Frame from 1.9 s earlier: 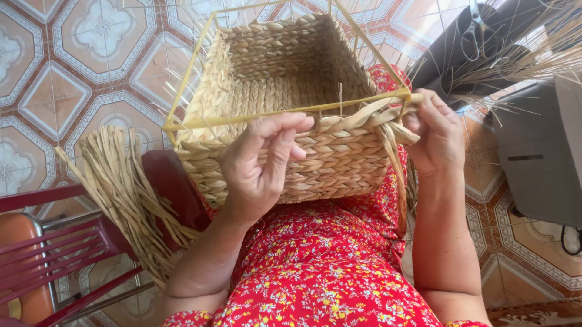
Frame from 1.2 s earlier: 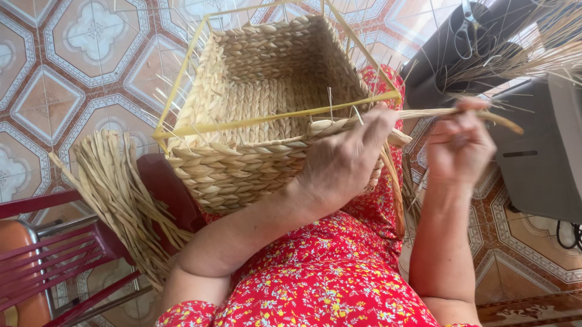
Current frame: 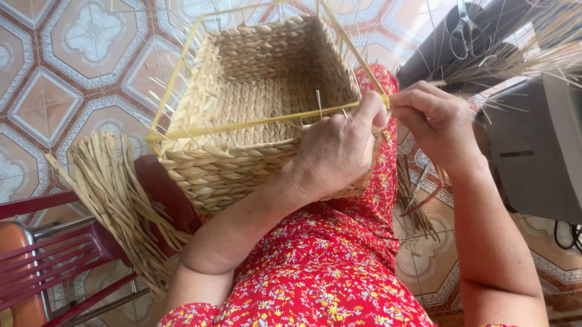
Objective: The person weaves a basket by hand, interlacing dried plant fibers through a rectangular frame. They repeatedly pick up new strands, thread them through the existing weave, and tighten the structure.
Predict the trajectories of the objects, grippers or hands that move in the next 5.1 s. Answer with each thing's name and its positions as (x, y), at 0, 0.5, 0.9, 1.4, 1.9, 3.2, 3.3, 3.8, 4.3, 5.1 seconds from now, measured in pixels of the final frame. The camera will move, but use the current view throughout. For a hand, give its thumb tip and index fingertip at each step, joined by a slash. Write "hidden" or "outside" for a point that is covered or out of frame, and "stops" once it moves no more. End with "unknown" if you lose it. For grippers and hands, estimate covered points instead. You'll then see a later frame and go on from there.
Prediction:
woven basket on rectangular yellow frame: (264, 114) (267, 111) (266, 111) (249, 117) (280, 147) (296, 110) (297, 110) (308, 110) (310, 111) (300, 110)
dried fiber strand: (436, 84) (414, 108) hidden hidden hidden (139, 167) (135, 170) (63, 171) (70, 112) (189, 141)
dried fiber strand: (432, 154) (403, 139) (400, 87) hidden hidden (223, 155) (222, 164) (222, 190) (227, 187) (201, 187)
left hand: (372, 121)/(374, 114) (367, 122)/(373, 112) (371, 128)/(374, 118) (364, 92)/(360, 87) (109, 150)/(66, 157) (205, 109)/(199, 115) (202, 110)/(196, 114) (220, 110)/(217, 115) (224, 115)/(221, 117) (202, 107)/(208, 103)
right hand: (397, 108)/(395, 99) (416, 149)/(414, 130) (388, 109)/(390, 100) (391, 130)/(390, 124) (419, 55)/(407, 57) (280, 119)/(266, 113) (241, 117)/(223, 105) (216, 141)/(192, 127) (217, 126)/(210, 103) (285, 134)/(277, 128)

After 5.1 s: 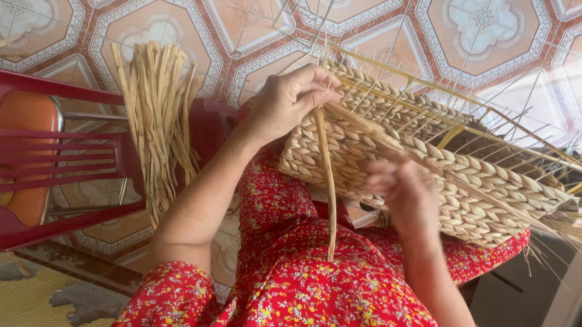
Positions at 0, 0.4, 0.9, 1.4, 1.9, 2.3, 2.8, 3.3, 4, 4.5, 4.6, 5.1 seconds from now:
woven basket on rectangular yellow frame: (426, 156) (428, 156) (426, 156) (430, 155) (433, 143) (426, 154) (420, 149) (416, 146) (422, 150) (411, 146) (412, 148) (439, 151)
dried fiber strand: (427, 165) (388, 150) (340, 130) (385, 126) (368, 141) (368, 141) (368, 141) (368, 141) (368, 141) hidden hidden hidden
dried fiber strand: (329, 182) (415, 129) (384, 116) (348, 151) (357, 154) (357, 154) (357, 154) (357, 154) (357, 154) (349, 143) (360, 143) hidden
left hand: (331, 90)/(335, 89) (338, 106)/(339, 110) (344, 99)/(338, 104) (347, 97)/(352, 101) (307, 109)/(315, 79) (289, 129)/(296, 109) (286, 139)/(296, 123) (291, 126)/(289, 105) (321, 119)/(322, 108) (331, 107)/(328, 105) (343, 111)/(338, 111) (345, 107)/(344, 107)
right hand: (391, 164)/(384, 154) (387, 122)/(381, 117) (344, 122)/(345, 121) (388, 137)/(401, 135) (542, 193)/(576, 184) (522, 224)/(553, 218) (520, 211)/(540, 208) (511, 207)/(551, 203) (428, 184)/(434, 175) (365, 150)/(366, 142) (383, 139)/(382, 135) (354, 119)/(358, 110)

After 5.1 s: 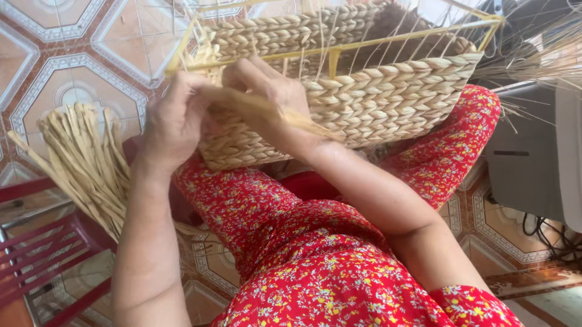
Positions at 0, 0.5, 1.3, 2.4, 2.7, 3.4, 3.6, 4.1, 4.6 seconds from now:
woven basket on rectangular yellow frame: (332, 82) (321, 80) (318, 86) (314, 82) (311, 81) (320, 82) (323, 80) (317, 81) (314, 79)
left hand: (215, 86)/(213, 87) (233, 96)/(240, 97) (234, 101)/(231, 85) (241, 86)/(241, 83) (237, 97)/(226, 87) (248, 94)/(245, 93) (252, 85)/(252, 87) (264, 88)/(270, 85) (262, 101)/(263, 83)
right hand: (238, 93)/(236, 82) (274, 118)/(278, 95) (280, 99)/(261, 85) (294, 103)/(302, 94) (276, 145)/(281, 130) (264, 93)/(262, 78) (270, 105)/(266, 102) (313, 102)/(322, 96) (304, 129)/(284, 126)

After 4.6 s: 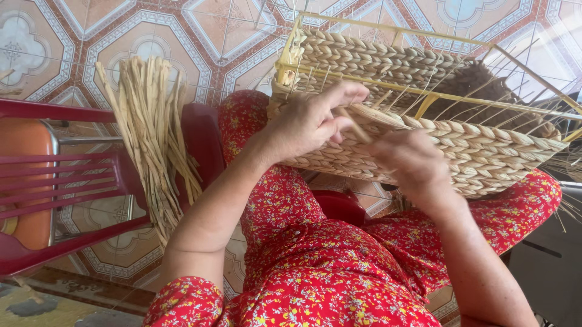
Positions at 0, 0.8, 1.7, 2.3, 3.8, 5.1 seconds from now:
woven basket on rectangular yellow frame: (409, 111) (407, 110) (350, 110) (350, 110) (412, 108) (416, 108)
long dried fiber strand: hidden hidden hidden (134, 133) (484, 171) (481, 101)
left hand: (355, 115)/(362, 100) (372, 110)/(381, 112) (154, 133)/(152, 128) (146, 137)/(151, 136) (364, 116)/(364, 111) (387, 103)/(381, 107)
right hand: (383, 152)/(368, 143) (399, 125)/(414, 117) (457, 173)/(452, 170) (423, 165)/(418, 160) (389, 119)/(393, 110) (431, 130)/(427, 124)

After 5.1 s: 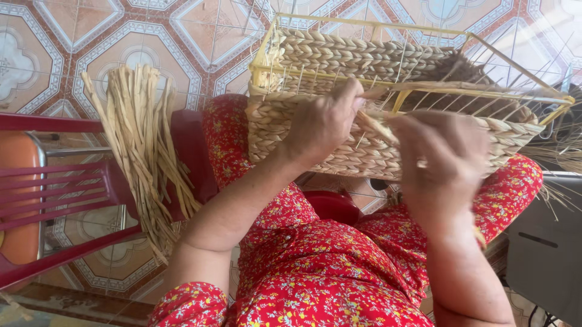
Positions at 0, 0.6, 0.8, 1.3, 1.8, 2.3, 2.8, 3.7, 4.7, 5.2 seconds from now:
woven basket on rectangular yellow frame: (391, 102) (392, 103) (391, 105) (392, 104) (391, 104) (387, 105) (389, 103) (390, 108) (387, 104) (380, 106)
long dried fiber strand: (455, 91) (383, 205) (381, 206) (439, 139) (503, 139) (508, 163) (387, 117) (425, 271) (390, 150) (393, 167)
left hand: (364, 98)/(359, 102) (372, 102)/(373, 105) (371, 107)/(376, 106) (374, 101)/(372, 87) (374, 105)/(368, 103) (384, 100)/(380, 99) (385, 101)/(384, 101) (388, 132)/(380, 122) (370, 118)/(383, 100) (362, 118)/(384, 98)
right hand: (404, 123)/(399, 117) (405, 133)/(423, 109) (403, 129)/(414, 123) (371, 139)/(388, 124) (387, 119)/(387, 113) (391, 120)/(395, 113) (397, 117)/(401, 112) (394, 118)/(390, 107) (423, 105)/(427, 97) (444, 114)/(447, 111)

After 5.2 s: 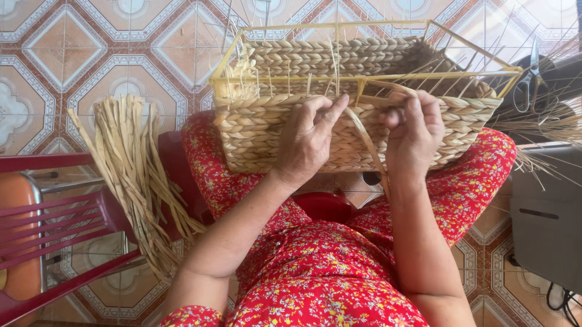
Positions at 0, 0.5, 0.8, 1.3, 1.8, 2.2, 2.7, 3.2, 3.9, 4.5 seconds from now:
woven basket on rectangular yellow frame: (355, 100) (351, 102) (347, 105) (344, 104) (346, 103) (346, 101) (341, 103) (348, 103) stops
long dried fiber strand: (377, 159) (392, 202) (458, 120) (455, 128) (416, 116) (421, 195) (402, 202) (407, 190) (430, 151) (430, 151)
left hand: (331, 116)/(346, 94) (341, 118)/(366, 104) (361, 108)/(363, 108) (359, 102)/(362, 102) (370, 103)/(374, 99) (374, 113)/(378, 109) (372, 97)/(373, 95) (385, 100)/(390, 90) (132, 168)/(129, 164) (124, 172)/(121, 174)
right hand: (411, 102)/(413, 99) (401, 168)/(395, 163) (438, 145)/(429, 136) (390, 118)/(387, 112) (413, 119)/(422, 114) (397, 143)/(388, 134) (378, 117)/(383, 113) (420, 112)/(433, 113) (472, 163)/(469, 162) (477, 155)/(470, 156)

